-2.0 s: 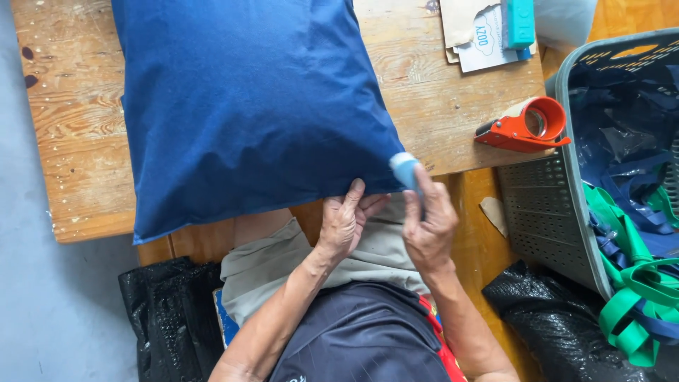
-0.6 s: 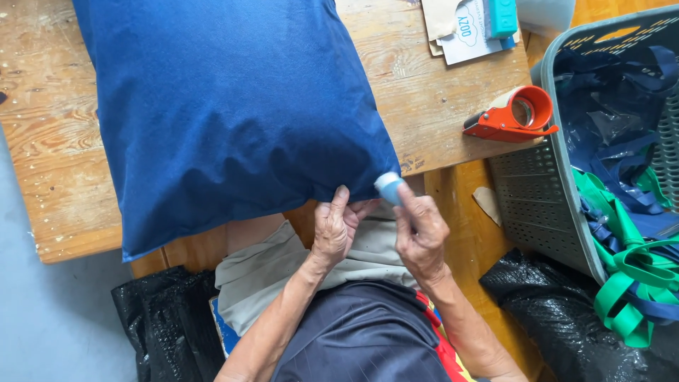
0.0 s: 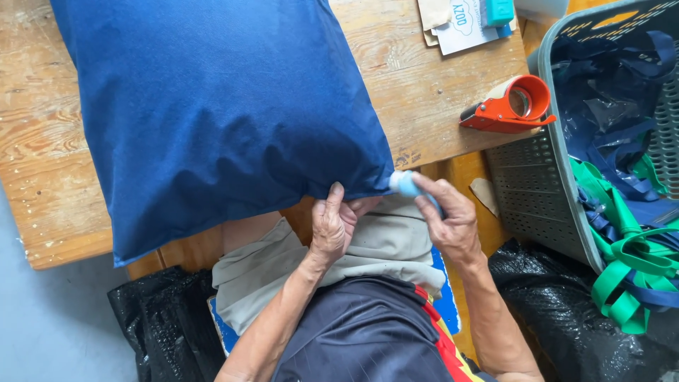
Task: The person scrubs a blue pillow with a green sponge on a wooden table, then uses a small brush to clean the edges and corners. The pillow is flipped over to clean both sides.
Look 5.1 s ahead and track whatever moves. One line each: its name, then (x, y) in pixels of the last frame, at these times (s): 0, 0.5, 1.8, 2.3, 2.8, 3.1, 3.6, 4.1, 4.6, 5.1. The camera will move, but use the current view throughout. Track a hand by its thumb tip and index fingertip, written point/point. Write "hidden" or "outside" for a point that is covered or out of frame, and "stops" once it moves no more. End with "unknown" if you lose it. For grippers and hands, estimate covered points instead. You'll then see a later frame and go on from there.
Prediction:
pillow in blue carry bag: (225, 104) (195, 89) (245, 82) (272, 104) (264, 107) (266, 106) (264, 107) (261, 105) (264, 106) (256, 101)
small light blue brush: (412, 187) (399, 209) (308, 210) (275, 248) (299, 234) (292, 239) (309, 221) (285, 196) (367, 180) (299, 187)
left hand: (339, 185)/(358, 200) (266, 223)/(271, 230) (177, 193)/(172, 179) (244, 270)/(245, 265) (248, 275)/(239, 275) (246, 274)/(238, 275) (279, 245)/(288, 243) (283, 245)/(290, 240) (280, 246)/(290, 239) (286, 260)/(300, 267)
right hand: (418, 198)/(412, 175) (404, 220)/(399, 192) (291, 240)/(313, 219) (283, 256)/(277, 242) (304, 241)/(302, 228) (296, 247)/(294, 234) (313, 231)/(312, 216) (299, 211)/(293, 190) (372, 194)/(375, 178) (307, 203)/(307, 177)

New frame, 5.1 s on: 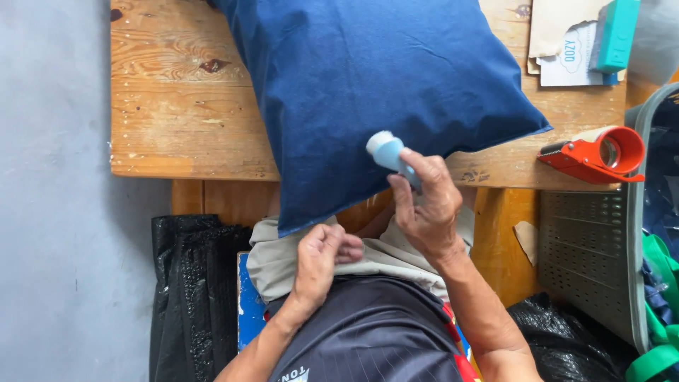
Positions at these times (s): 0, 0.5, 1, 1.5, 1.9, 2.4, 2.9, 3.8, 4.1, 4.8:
pillow in blue carry bag: (377, 72) (377, 72) (377, 72) (377, 72) (374, 71) (373, 71) (359, 73) (357, 74) (357, 70) (358, 67)
small light blue brush: (392, 156) (395, 123) (394, 124) (398, 124) (352, 203) (371, 201) (372, 182) (454, 178) (406, 190) (490, 182)
left hand: (339, 228)/(348, 239) (329, 169)/(322, 166) (319, 161)/(325, 168) (299, 247)/(281, 264) (334, 204)/(350, 204) (336, 194)/(350, 194) (345, 179)/(355, 181) (366, 180)/(375, 181) (370, 184)/(375, 185) (390, 175)/(395, 169)
right hand: (393, 174)/(403, 149) (393, 132)/(406, 114) (391, 133)/(403, 118) (394, 134)/(409, 115) (357, 215)/(360, 196) (374, 210)/(373, 197) (376, 197)/(380, 180) (455, 195)/(471, 177) (413, 203)/(414, 186) (487, 197)/(506, 182)

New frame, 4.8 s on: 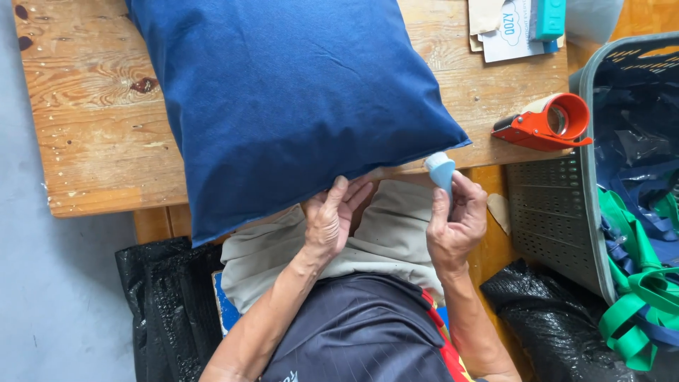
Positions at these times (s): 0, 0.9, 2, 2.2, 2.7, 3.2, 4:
pillow in blue carry bag: (289, 76) (291, 69) (292, 44) (293, 45) (279, 43) (250, 11) (273, 13)
small light blue brush: (442, 174) (472, 161) (491, 152) (476, 150) (469, 143) (429, 60) (252, 216)
left hand: (345, 179)/(350, 172) (375, 173)/(386, 167) (428, 151)/(445, 147) (427, 153)/(443, 145) (429, 205)/(421, 190) (157, 120)/(153, 85) (196, 190)/(229, 150)
right hand: (442, 189)/(458, 172) (468, 172)/(483, 159) (485, 168)/(502, 151) (475, 163)/(486, 148) (471, 146)/(457, 147) (366, 97)/(395, 72) (275, 259)/(256, 204)

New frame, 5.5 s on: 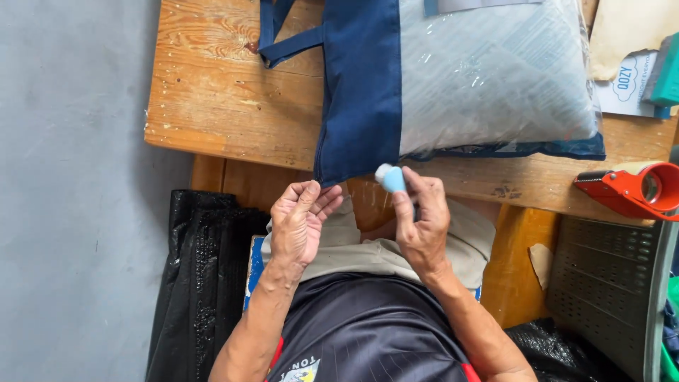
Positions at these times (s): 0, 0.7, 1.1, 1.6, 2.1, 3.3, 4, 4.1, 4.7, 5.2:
pillow in blue carry bag: (451, 37) (444, 39) (449, 46) (450, 52) (447, 54) (451, 56) (447, 56) (443, 55) (440, 51) (435, 52)
small light blue brush: (395, 181) (408, 181) (357, 178) (369, 178) (365, 185) (512, 177) (497, 172) (470, 171) (509, 179) (494, 176)
left hand: (314, 184)/(317, 186) (310, 182)/(312, 182) (331, 179)/(331, 177) (346, 175)/(358, 174) (340, 171)/(358, 181) (395, 165)/(414, 165) (404, 167)/(422, 167) (405, 164)/(425, 168) (418, 159)/(428, 174) (418, 163)/(437, 176)
right hand: (402, 191)/(408, 167) (409, 190)/(416, 170) (361, 189)/(365, 169) (373, 190)/(377, 172) (371, 198)/(373, 178) (512, 190)/(518, 174) (494, 183)/(505, 176) (470, 183)/(478, 173) (503, 193)/(528, 182) (490, 187)/(502, 176)

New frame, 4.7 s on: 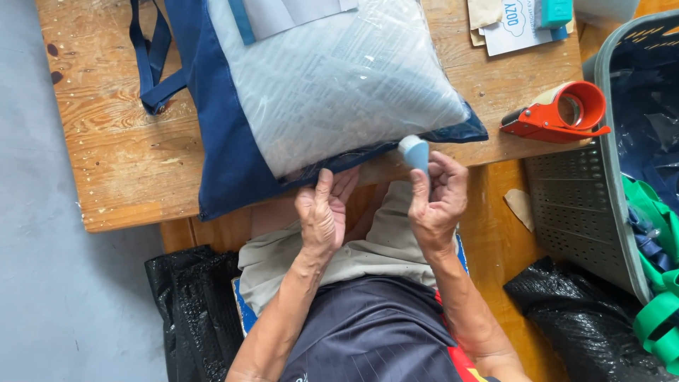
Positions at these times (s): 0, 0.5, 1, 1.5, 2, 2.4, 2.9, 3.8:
pillow in blue carry bag: (302, 62) (298, 64) (296, 60) (294, 60) stops
small light blue brush: (417, 156) (402, 159) (440, 160) (417, 163) (434, 162) (399, 173) (434, 170) (468, 164)
left hand: (327, 167)/(341, 177) (329, 170)/(349, 177) (327, 173)/(345, 180) (346, 166)/(370, 172) (345, 166)/(367, 178) (374, 168)/(391, 172) (404, 157)/(428, 163) (395, 160)/(415, 153)
right hand: (417, 171)/(435, 153) (402, 170)/(409, 157) (436, 173)/(450, 161) (415, 173)/(422, 162) (429, 173)/(439, 162) (394, 187)/(405, 174) (432, 185)/(446, 172) (470, 175)/(481, 165)

